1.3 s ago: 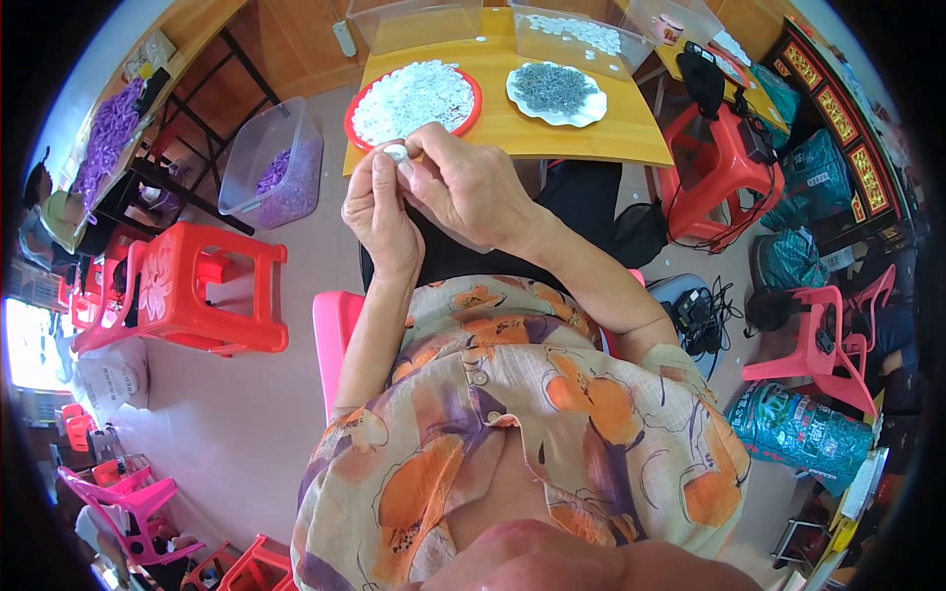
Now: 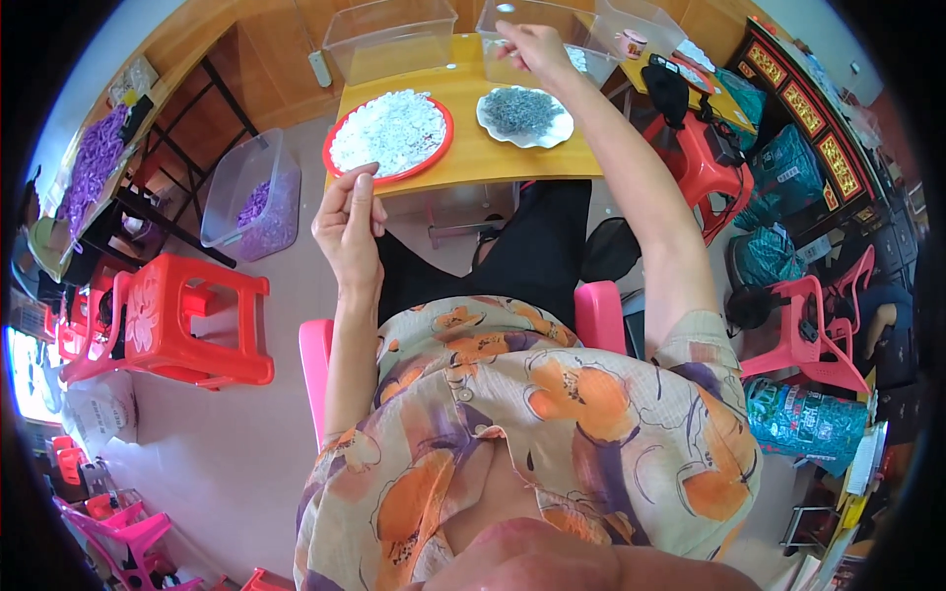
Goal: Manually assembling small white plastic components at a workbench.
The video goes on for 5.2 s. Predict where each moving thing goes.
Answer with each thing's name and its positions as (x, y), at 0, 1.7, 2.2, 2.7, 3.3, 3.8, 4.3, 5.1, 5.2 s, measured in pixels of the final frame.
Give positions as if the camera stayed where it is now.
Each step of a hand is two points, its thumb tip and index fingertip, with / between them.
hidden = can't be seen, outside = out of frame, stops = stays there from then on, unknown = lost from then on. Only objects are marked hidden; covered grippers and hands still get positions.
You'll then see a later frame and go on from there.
left hand: (367, 178)/(377, 166) (341, 180)/(354, 170) (343, 180)/(354, 169) unknown
right hand: (498, 35)/(495, 49) (424, 142)/(430, 135) (426, 139)/(427, 134) (421, 143)/(421, 138) (377, 176)/(375, 169) (394, 168)/(388, 172) (526, 132)/(539, 124) (535, 129)/(540, 122) (533, 129)/(541, 122)

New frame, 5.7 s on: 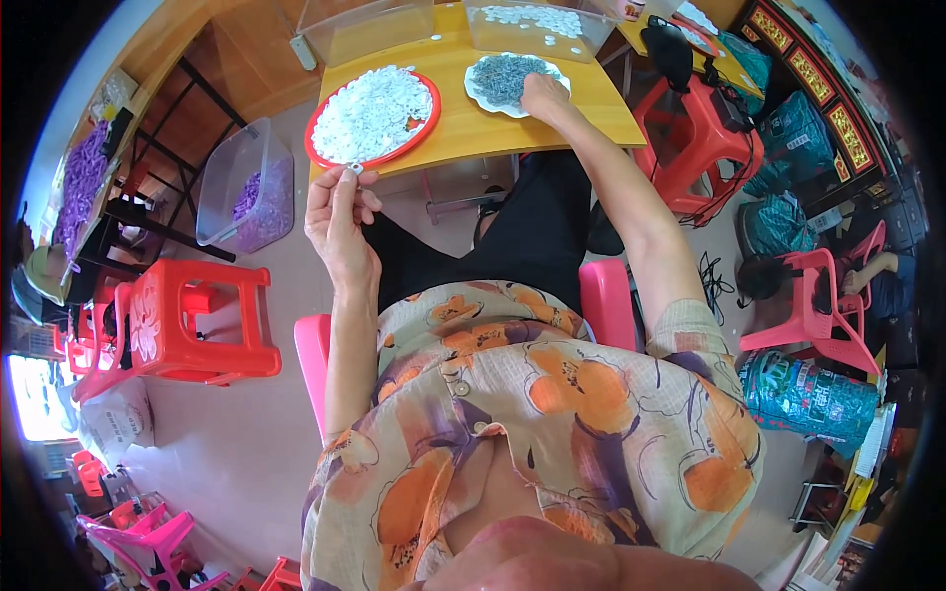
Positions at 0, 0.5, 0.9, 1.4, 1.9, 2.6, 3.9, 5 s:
small white plastic clip half: (356, 169) (355, 168) (356, 169) (363, 167) (367, 173) (367, 174) (382, 165) (376, 169)
tiny metal spring: hidden hidden hidden (426, 101) hidden hidden (386, 161) (385, 169)
right hand: (528, 98)/(533, 92) (516, 100)/(528, 96) (516, 80)/(519, 81) (430, 105)/(439, 117) (378, 190)/(384, 191) (380, 178)/(397, 182) (399, 162)/(395, 156) (402, 167)/(399, 160)

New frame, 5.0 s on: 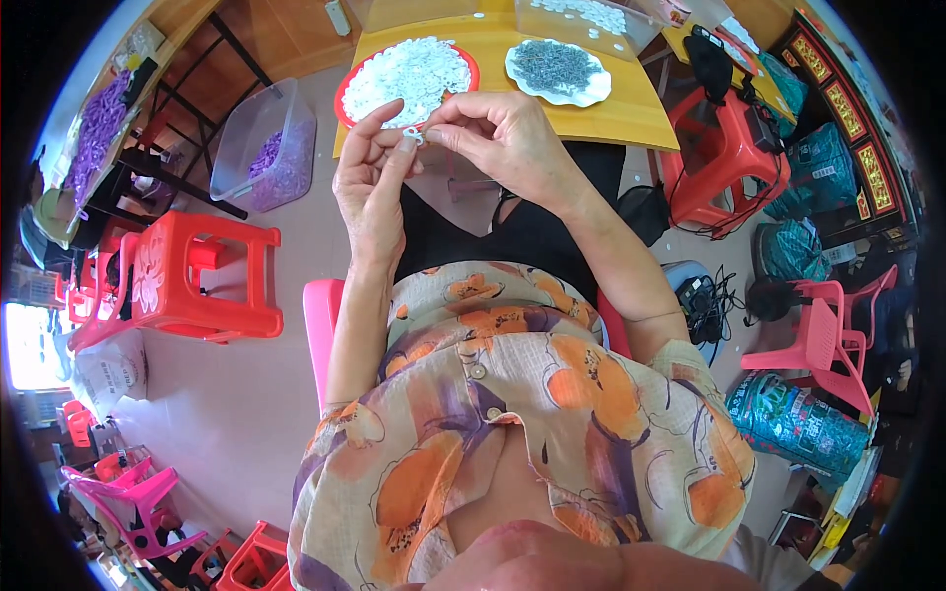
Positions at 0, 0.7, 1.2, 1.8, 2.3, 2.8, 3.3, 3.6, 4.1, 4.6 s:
small white plastic clip half: (412, 134) (423, 137) (452, 139) (457, 133) (455, 141) (459, 133) (501, 166) (510, 169) (479, 174) (417, 146)
tiny metal spring: (423, 136) (430, 138) hidden hidden hidden hidden hidden hidden (490, 174) (425, 143)
left hand: (414, 141)/(401, 107) (429, 143)/(413, 111) (444, 141)/(444, 129) (450, 140)/(447, 134) (448, 141)/(447, 140) (455, 133)/(451, 130) (501, 165)/(501, 158) (508, 170)/(508, 164) (474, 176)/(474, 165) (411, 150)/(412, 139)
right hand: (440, 135)/(437, 128) (449, 135)/(447, 130) (469, 132)/(465, 131) (472, 123)/(470, 130) (463, 129)/(468, 137) (478, 114)/(472, 118) (471, 119)/(485, 146) (473, 127)/(487, 151) (444, 134)/(447, 165) (451, 133)/(461, 143)

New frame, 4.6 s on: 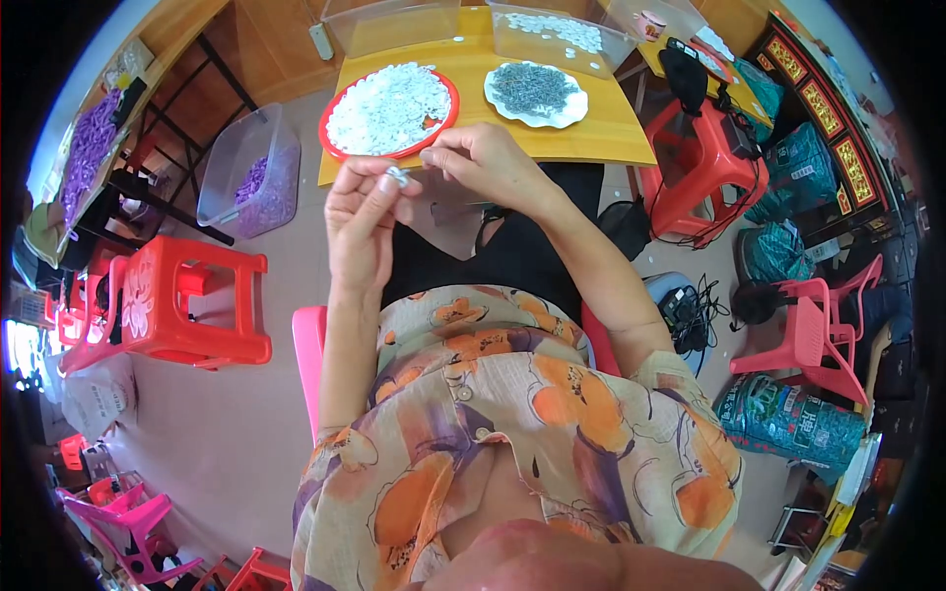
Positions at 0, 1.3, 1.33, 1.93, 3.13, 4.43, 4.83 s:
small white plastic clip half: (398, 176) (403, 220) (402, 220) (416, 218) (403, 180) (395, 177) (394, 175)
left hand: (392, 179)/(393, 168) (403, 218)/(405, 216) (403, 218)/(404, 216) (414, 216)/(415, 214) (397, 181)/(396, 173) (395, 178)/(390, 174) (396, 177)/(383, 167)
right hand: (431, 160)/(440, 169) (464, 239)/(469, 234) (461, 235)/(466, 231) (431, 109)/(426, 105) (424, 162)/(417, 160) (422, 162)/(415, 152) (415, 169)/(407, 156)

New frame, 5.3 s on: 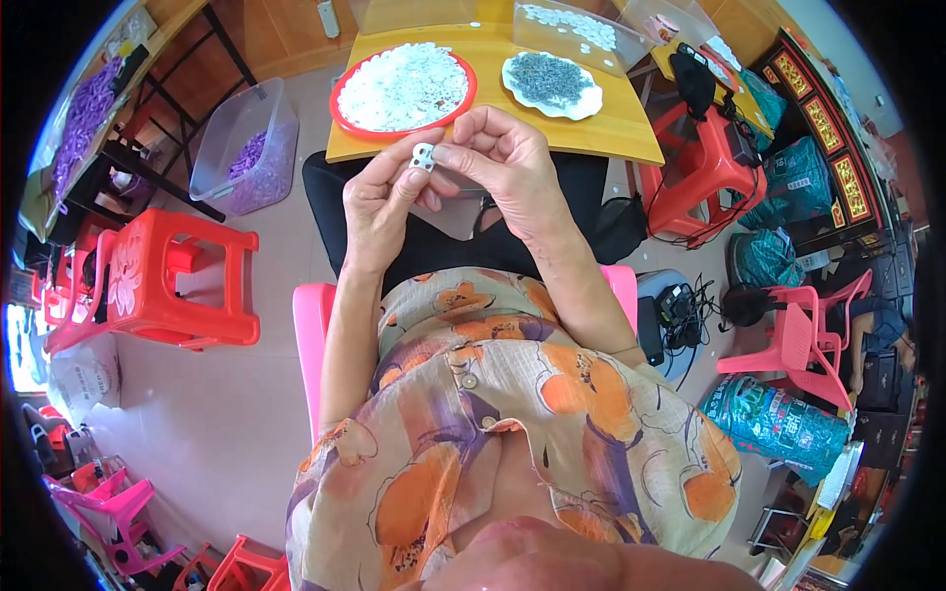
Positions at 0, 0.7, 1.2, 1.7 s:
left hand: (432, 164)/(439, 136) (423, 163)/(433, 142) (398, 161)/(418, 139) (394, 168)/(422, 146)
right hand: (449, 152)/(461, 142) (449, 156)/(463, 140) (426, 184)/(446, 172) (426, 188)/(444, 174)

